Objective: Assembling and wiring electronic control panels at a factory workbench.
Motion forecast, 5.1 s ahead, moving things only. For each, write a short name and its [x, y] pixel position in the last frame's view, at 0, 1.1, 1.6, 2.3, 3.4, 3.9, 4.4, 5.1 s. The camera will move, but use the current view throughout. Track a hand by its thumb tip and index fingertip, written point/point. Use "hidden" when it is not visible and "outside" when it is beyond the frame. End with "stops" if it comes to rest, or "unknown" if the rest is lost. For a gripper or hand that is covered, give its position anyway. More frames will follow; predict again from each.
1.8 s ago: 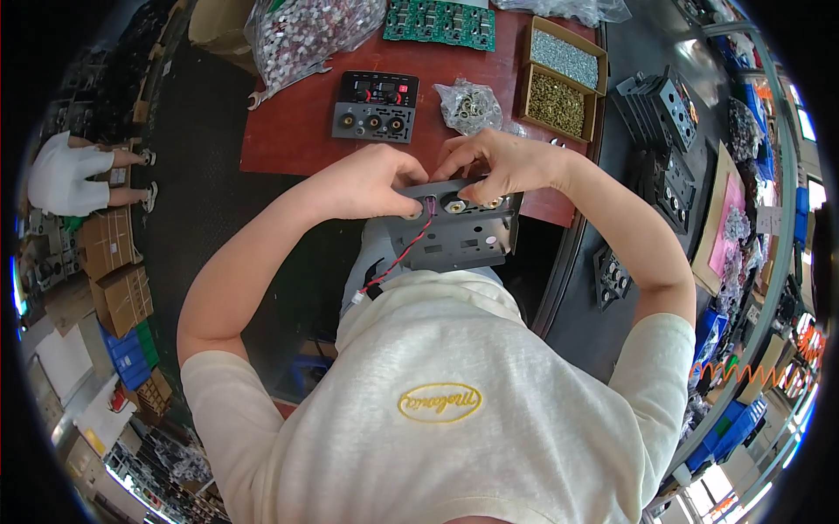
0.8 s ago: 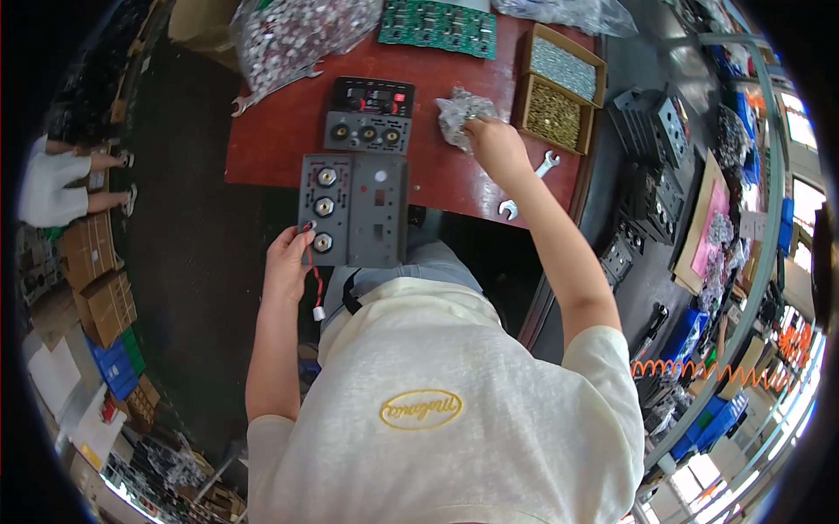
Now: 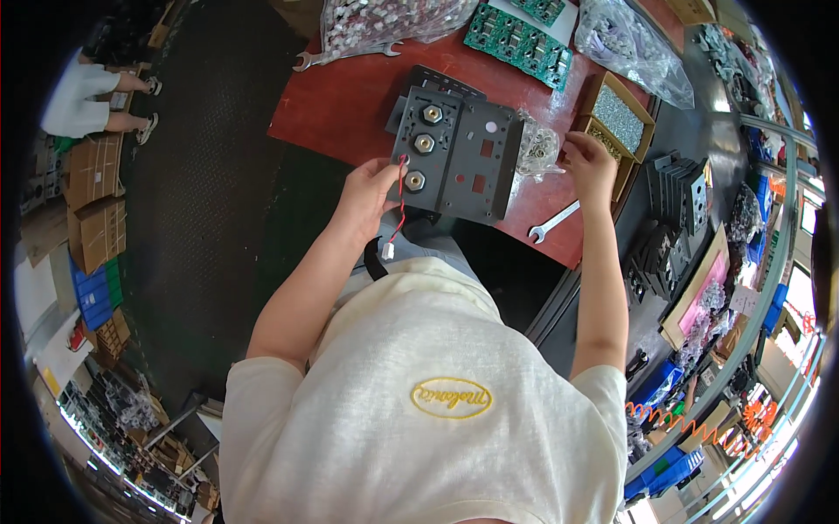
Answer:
gray plastic control panel with red wire: [456, 155] [485, 130] [489, 133] [508, 158] [534, 237] [541, 237] [541, 240] [545, 243]
small silver nut: hidden [434, 237] [433, 235] [465, 196] [498, 215] [503, 216] [507, 219] [510, 220]
left hand: [404, 167]/[401, 166] [433, 141]/[433, 140] [439, 144]/[436, 143] [452, 168]/[454, 165] [486, 222]/[487, 216] [490, 223]/[492, 217] [494, 225]/[495, 220] [498, 229]/[500, 225]
right hand: [565, 148]/[566, 139] [440, 243]/[445, 237] [440, 245]/[446, 242] [473, 197]/[474, 200] [506, 232]/[506, 209] [508, 230]/[508, 210] [513, 233]/[517, 213] [517, 237]/[524, 218]

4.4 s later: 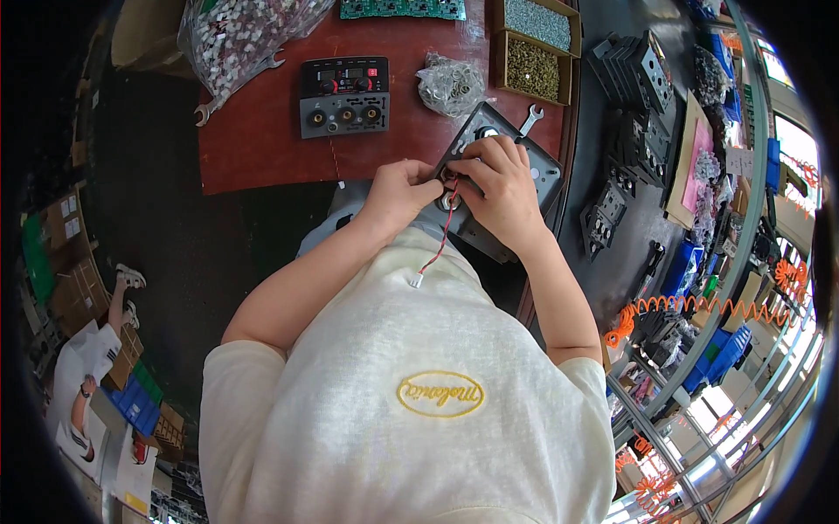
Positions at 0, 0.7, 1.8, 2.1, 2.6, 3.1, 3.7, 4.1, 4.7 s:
right hand: [462, 187]/[455, 166] [466, 190]/[464, 169] [464, 190]/[458, 171] [466, 193]/[461, 174] [478, 196]/[468, 182] [485, 199]/[467, 177] [465, 196]/[461, 177] [459, 198]/[458, 181] [455, 195]/[454, 179]

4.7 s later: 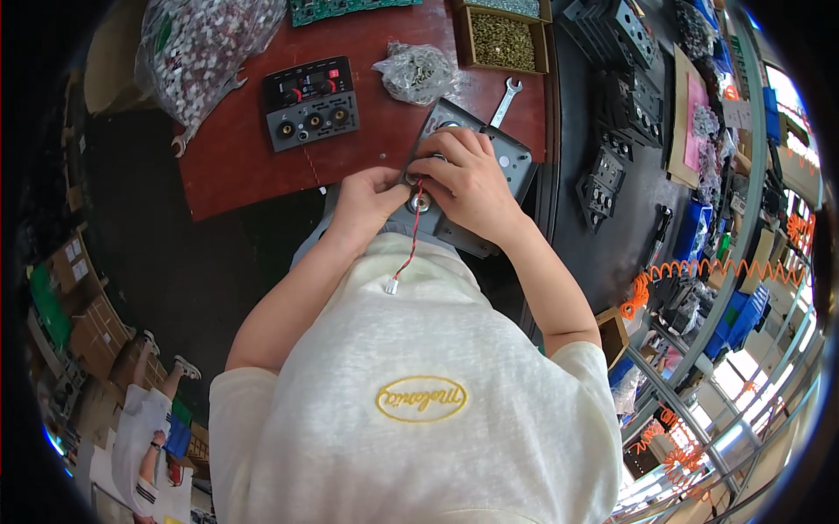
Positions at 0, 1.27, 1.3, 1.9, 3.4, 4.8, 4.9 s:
gray plastic control panel with red wire: [463, 177] [447, 178] [448, 178] [439, 199] [454, 183] [439, 167] [438, 164]
small silver nut: [413, 177] [396, 181] [397, 181] [392, 185] [411, 181] [395, 170] [394, 168]
left hand: [410, 189]/[412, 182] [395, 194]/[400, 187] [394, 195]/[399, 188] [381, 195]/[386, 188] [407, 197]/[408, 189] [392, 178]/[393, 173] [390, 177]/[391, 172]
right hand: [426, 187]/[422, 171] [413, 190]/[409, 173] [411, 191]/[408, 174] [400, 201]/[404, 182] [429, 192]/[426, 175] [496, 111]/[513, 114] [495, 111]/[515, 111]

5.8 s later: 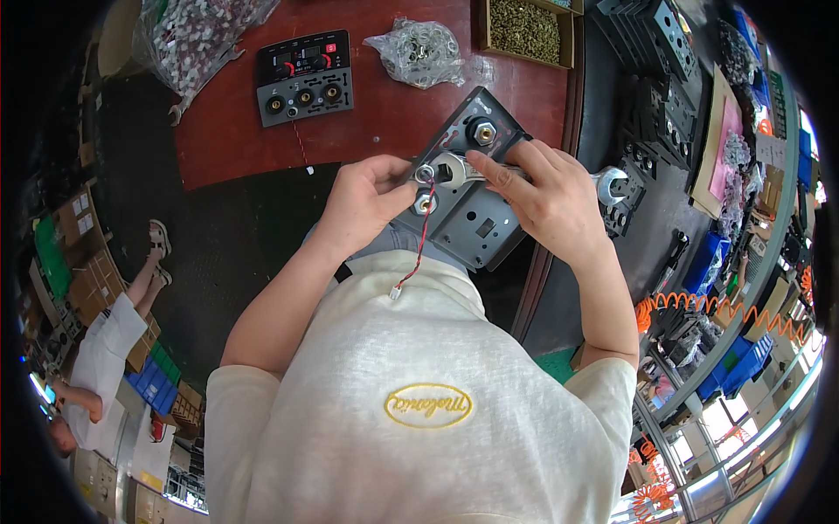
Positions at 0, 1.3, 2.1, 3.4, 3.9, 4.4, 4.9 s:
gray plastic control panel with red wire: [475, 181] [479, 193] [481, 194] [480, 215] [494, 187] [494, 215] [524, 259]
silver open-end wrench: [527, 178] [519, 200] [524, 199] [544, 198] [510, 228] [546, 240] [544, 283]
small silver nut: [425, 173] [428, 181] [432, 176] [439, 183] [441, 162] [455, 183] [499, 217]
left hand: [415, 185]/[419, 174] [419, 193]/[422, 181] [421, 185]/[424, 175] [426, 194]/[432, 186] [433, 174]/[436, 165] [448, 191]/[453, 184] [490, 224]/[494, 217]
right hand: [505, 187]/[476, 155] [489, 206]/[470, 170] [502, 207]/[482, 168] [524, 212]/[495, 174] [488, 223]/[491, 184] [512, 246]/[518, 200] [530, 274]/[547, 243]

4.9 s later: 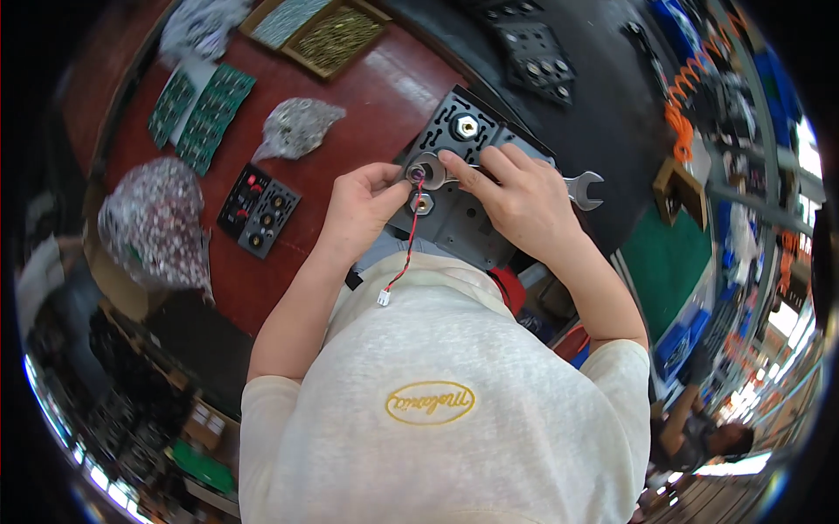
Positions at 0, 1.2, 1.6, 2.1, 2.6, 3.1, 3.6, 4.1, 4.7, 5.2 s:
gray plastic control panel with red wire: [469, 181] [626, 257] [638, 257] [627, 254] [633, 247] [636, 254] [631, 265] [634, 261] [616, 261] [626, 242]
silver open-end wrench: [506, 181] [656, 275] [642, 276] [654, 284] [644, 276] [655, 281] [649, 277] [645, 276] [634, 266] [636, 256]
small silver nut: [417, 173] [619, 228] hidden hidden hidden hidden hidden hidden hidden hidden
left hand: [412, 184]/[417, 176] [616, 226]/[615, 226] [627, 217]/[626, 217] [632, 212]/[628, 215] [634, 209]/[632, 211] [637, 215]/[635, 218] [631, 225]/[635, 227] [635, 223]/[636, 225] [613, 222]/[615, 224] [616, 213]/[617, 209]
right hand: [477, 187]/[450, 155] [642, 268]/[652, 244] [634, 259]/[653, 246] [649, 262]/[661, 248] [640, 255]/[658, 242] [652, 261]/[661, 255] [646, 261]/[652, 258] [643, 260]/[649, 259] [628, 253]/[634, 251] [628, 240]/[638, 241]

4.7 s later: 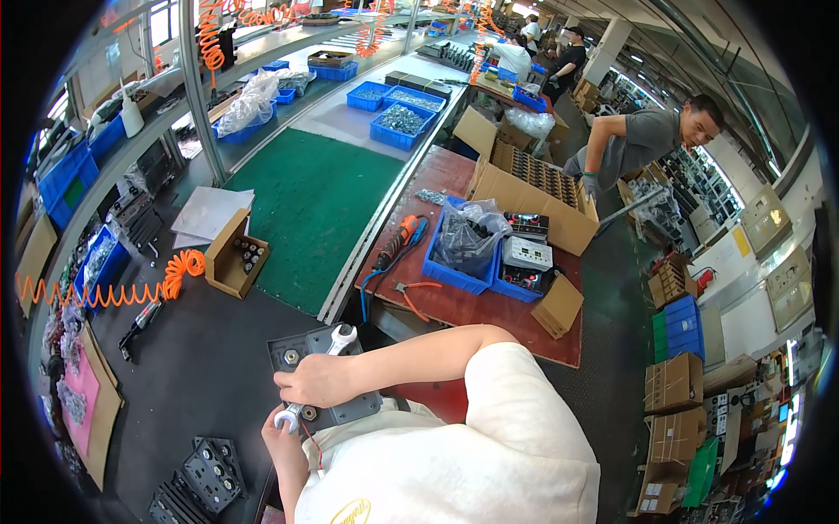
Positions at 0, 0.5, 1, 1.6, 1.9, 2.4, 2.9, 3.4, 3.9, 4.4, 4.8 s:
gray plastic control panel with red wire: [324, 379] [301, 370] [289, 369] [295, 377] [275, 373] [300, 397] [319, 416] [306, 414] [261, 425] [271, 437] [254, 433]
silver open-end wrench: [316, 379] [306, 380] [293, 384] [287, 378] [290, 392] [308, 371] [305, 394] [306, 402] [263, 378] [266, 407] [272, 424]
small silver nut: hidden hidden hidden hidden hidden [283, 426] [305, 438] [298, 439] [282, 450] [266, 461] [257, 462]
left hand: [293, 415]/[294, 404] [284, 412]/[280, 403] [274, 412]/[269, 404] [271, 429]/[261, 410] [272, 422]/[264, 414] [286, 432]/[286, 423] [308, 449]/[307, 439] [303, 450]/[302, 442] [267, 460]/[260, 453] [267, 469]/[266, 461] [263, 470]/[259, 464]
right hand: [308, 399]/[303, 392] [298, 405]/[292, 393] [285, 408]/[278, 397] [283, 407]/[275, 398] [282, 418]/[271, 407] [304, 392]/[274, 393] [309, 406]/[284, 429] [309, 418]/[284, 434] [271, 413]/[259, 401] [273, 427]/[244, 444] [272, 440]/[241, 450]

